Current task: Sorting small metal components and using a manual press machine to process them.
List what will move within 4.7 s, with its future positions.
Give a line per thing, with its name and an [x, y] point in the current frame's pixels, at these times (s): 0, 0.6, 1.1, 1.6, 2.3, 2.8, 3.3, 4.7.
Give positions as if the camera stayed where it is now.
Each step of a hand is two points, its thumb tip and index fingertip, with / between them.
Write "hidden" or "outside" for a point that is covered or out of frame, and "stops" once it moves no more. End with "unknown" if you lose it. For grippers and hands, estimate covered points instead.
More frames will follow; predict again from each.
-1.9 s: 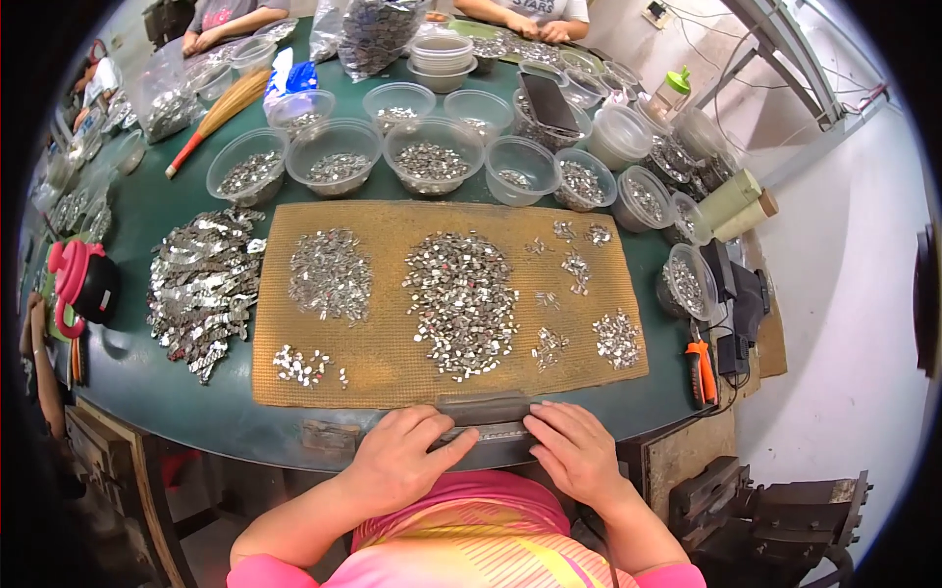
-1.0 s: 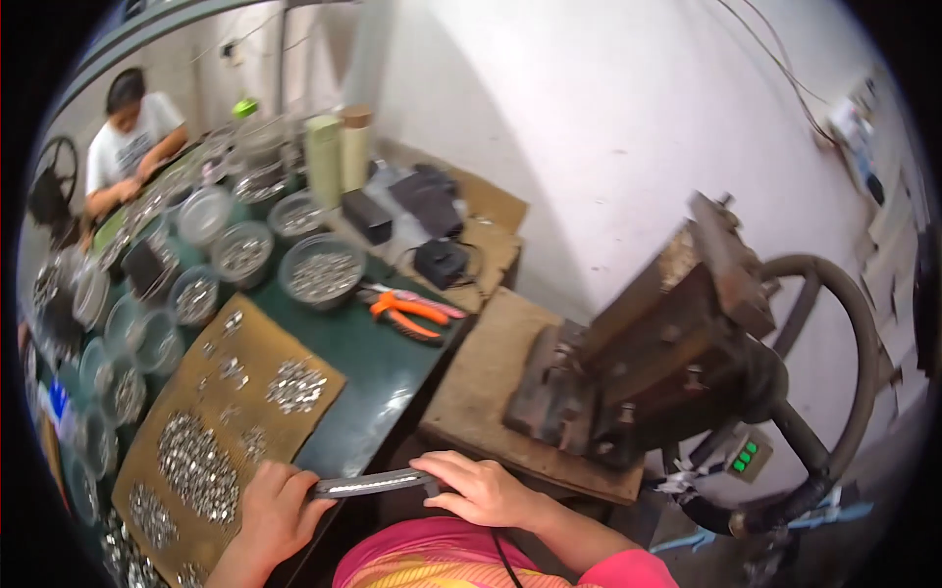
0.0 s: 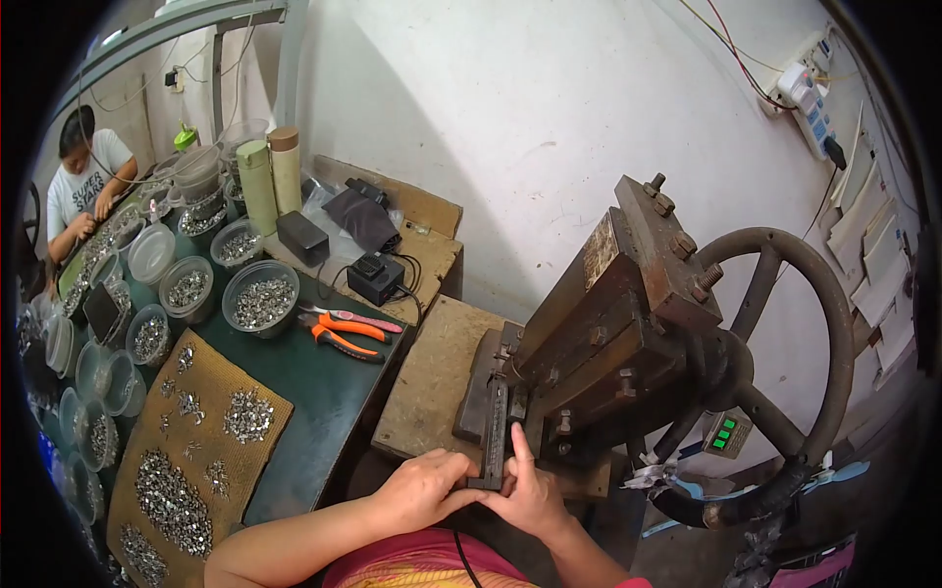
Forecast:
long hinged metal jig: [495, 432] [498, 432] [502, 409] [510, 404] [509, 402] [508, 404] [504, 404] [288, 524]
press handwheel: [740, 375] [733, 386] [720, 376] [716, 371] [725, 383] [723, 384] [716, 380] hidden
left hand: [482, 500]/[470, 479] [479, 493]/[474, 472] [473, 453]/[476, 438] [495, 443]/[491, 416] [506, 447]/[501, 388] [505, 448]/[499, 391] [504, 446]/[497, 390] [269, 556]/[259, 544]
right hand: [470, 493]/[514, 424] [686, 488]/[713, 471] [808, 439]/[822, 414] [778, 476]/[789, 461] [809, 427]/[816, 415] [821, 399]/[822, 385] [774, 457]/[790, 441] [386, 482]/[368, 461]

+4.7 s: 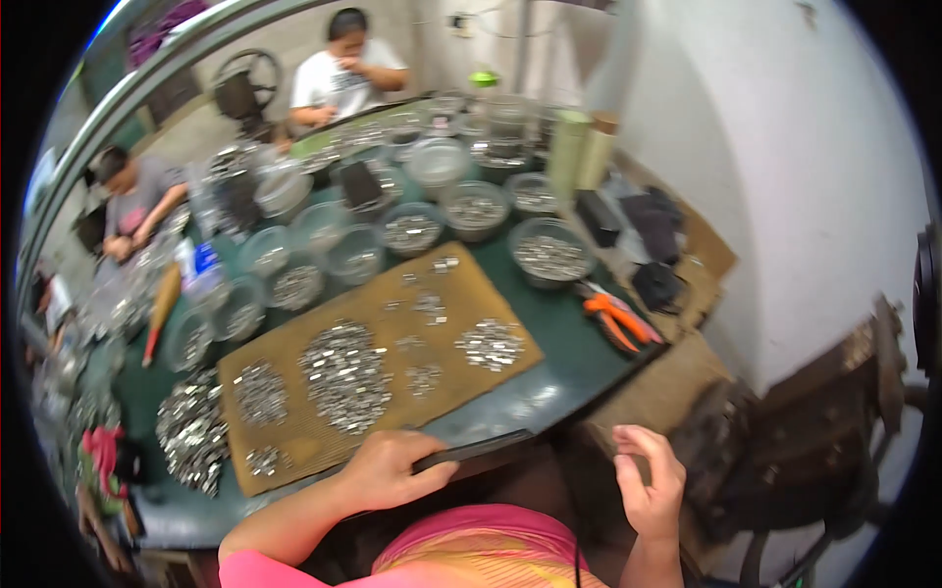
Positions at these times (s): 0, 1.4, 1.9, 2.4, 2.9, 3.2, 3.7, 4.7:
long hinged metal jig: [471, 451] [415, 455] [359, 483] [383, 468] [356, 475] stops
silver metal link strip: hidden hidden hidden hidden [199, 438] [174, 428] hidden hidden
left hand: [449, 473]/[439, 456] [402, 472]/[383, 450] [249, 519]/[237, 502] [362, 475]/[352, 460] [199, 428]/[190, 418] [176, 434]/[165, 419] [202, 418]/[189, 393] [283, 440]/[275, 429]
right hand: [619, 456]/[624, 431] [439, 434]/[419, 422] [425, 464]/[407, 431] [436, 439]/[426, 416] [447, 425]/[439, 418] [449, 423]/[441, 417] [442, 398]/[433, 389] [444, 334]/[439, 329]

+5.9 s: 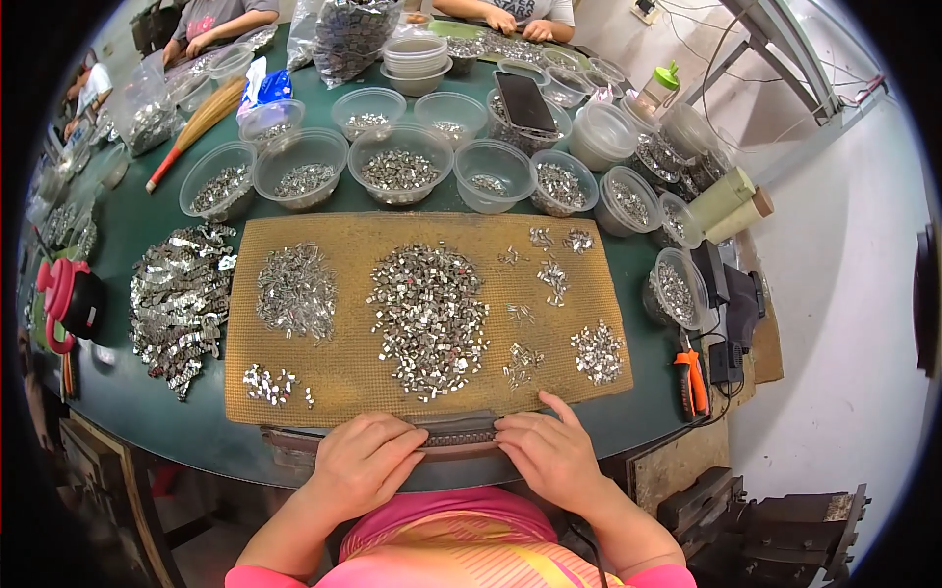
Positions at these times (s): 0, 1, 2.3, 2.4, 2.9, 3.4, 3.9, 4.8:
long hinged metal jig: [419, 440] [446, 439] [481, 442] [481, 442] [430, 442] [404, 445] [427, 445] [431, 442]
left hand: [417, 452]/[421, 434] [437, 423]/[449, 408] [556, 377]/[565, 369] [546, 380]/[549, 373] [475, 447]/[481, 439] [467, 450]/[479, 438] [488, 450]/[488, 431] [490, 450]/[490, 429]
right hand: [504, 445]/[504, 438] [553, 437]/[560, 408] [591, 391]/[600, 392] [589, 392]/[598, 393] [583, 406]/[591, 402] [495, 446]/[498, 435] [558, 431]/[559, 420] [588, 384]/[597, 388]

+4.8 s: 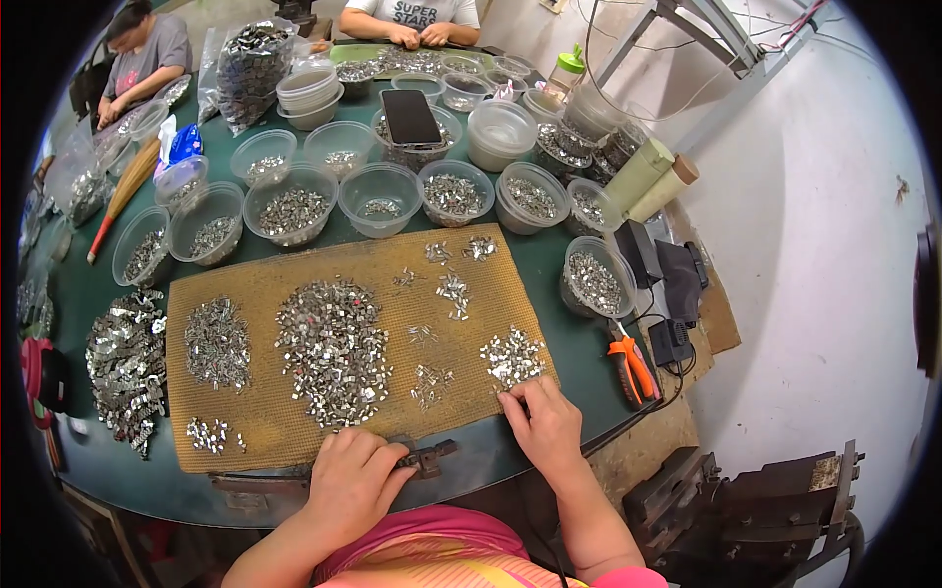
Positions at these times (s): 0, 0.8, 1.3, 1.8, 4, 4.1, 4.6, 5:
long hinged metal jig: [346, 473] [342, 475] [336, 473] stops
left hand: [409, 474]/[402, 454] [352, 473]/[343, 455] [347, 476]/[340, 462] [387, 475]/[383, 454] [275, 461]/[264, 455] [324, 472]/[314, 465] [370, 484]/[368, 476] [232, 463]/[223, 457]
right hand: [506, 394]/[516, 396] [498, 412]/[502, 410] [403, 474]/[396, 467] [419, 461]/[417, 452] [398, 472]/[391, 466] [400, 473]/[393, 464] [394, 471]/[388, 461] [385, 475]/[383, 466]

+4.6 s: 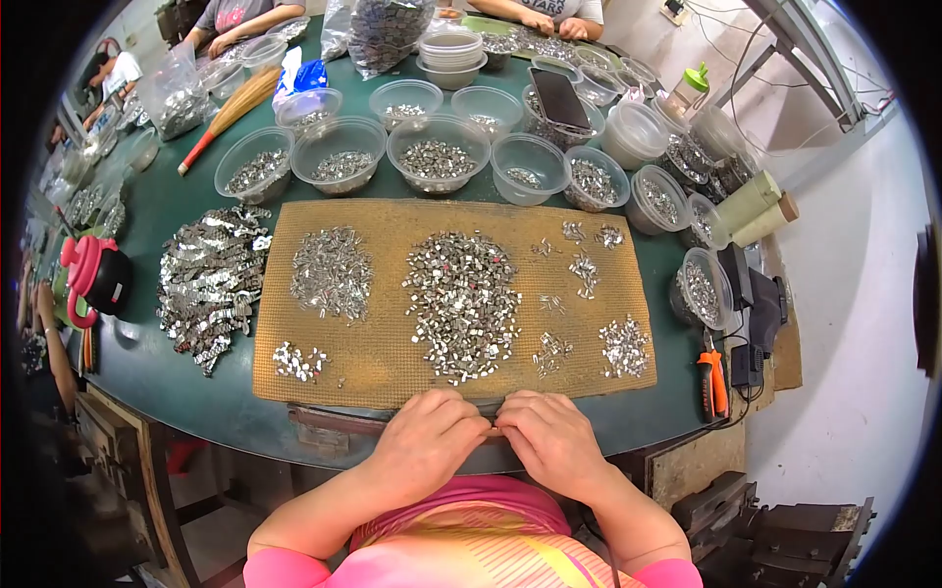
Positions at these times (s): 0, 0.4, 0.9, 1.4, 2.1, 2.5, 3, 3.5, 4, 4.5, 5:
left hand: [476, 439]/[481, 431] [325, 396]/[319, 388] [329, 402]/[325, 395] [332, 395]/[325, 391] [321, 397]/[317, 390] [329, 401]/[324, 396] [327, 398]/[322, 395] [328, 400]/[326, 395] [331, 398]/[326, 393] [329, 392]/[326, 388] [329, 390]/[326, 388]
right hand: [503, 430]/[503, 419] [496, 432]/[500, 422] [348, 383]/[342, 373] [355, 383]/[354, 375] [345, 386]/[348, 377] [349, 386]/[350, 376] [352, 385]/[349, 376] [351, 388]/[348, 379] [361, 388]/[351, 379] [357, 390]/[356, 382] [444, 391]/[443, 385]

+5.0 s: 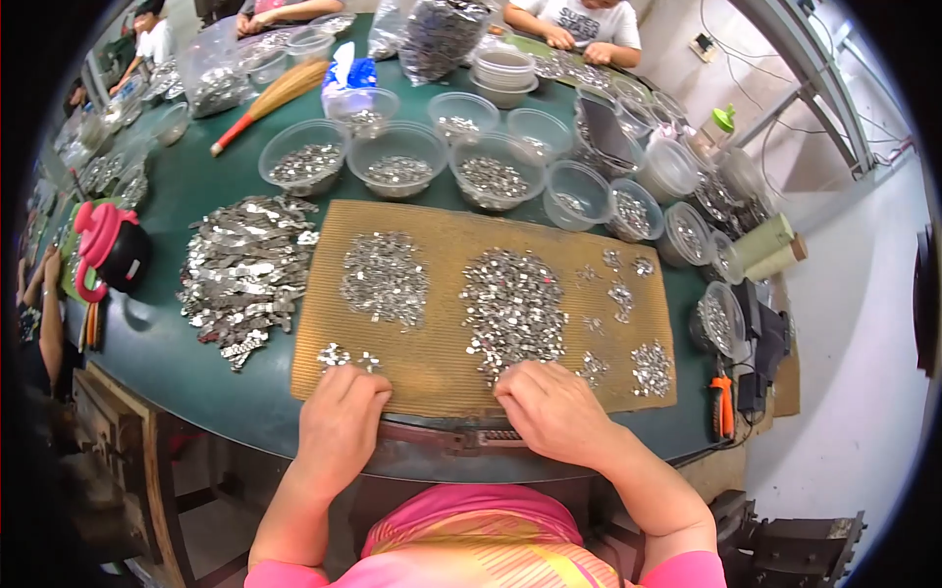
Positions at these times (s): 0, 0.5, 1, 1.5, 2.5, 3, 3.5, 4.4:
long hinged metal jig: [453, 438] [458, 437] [460, 436] [466, 440] [459, 440] [459, 440] [463, 439] [430, 439]
left hand: [386, 395]/[384, 393] [512, 446]/[516, 436] [464, 431]/[472, 420] [431, 436]/[416, 390] [371, 380]/[368, 369] [368, 369]/[367, 370] [374, 371]/[372, 368] [371, 371]/[370, 362]
right hand: [503, 401]/[504, 395] [538, 444]/[542, 435] [528, 443]/[535, 429] [514, 428]/[522, 419] [397, 365]/[398, 357] [514, 417]/[516, 409] [526, 445]/[524, 440] [413, 392]/[419, 384]

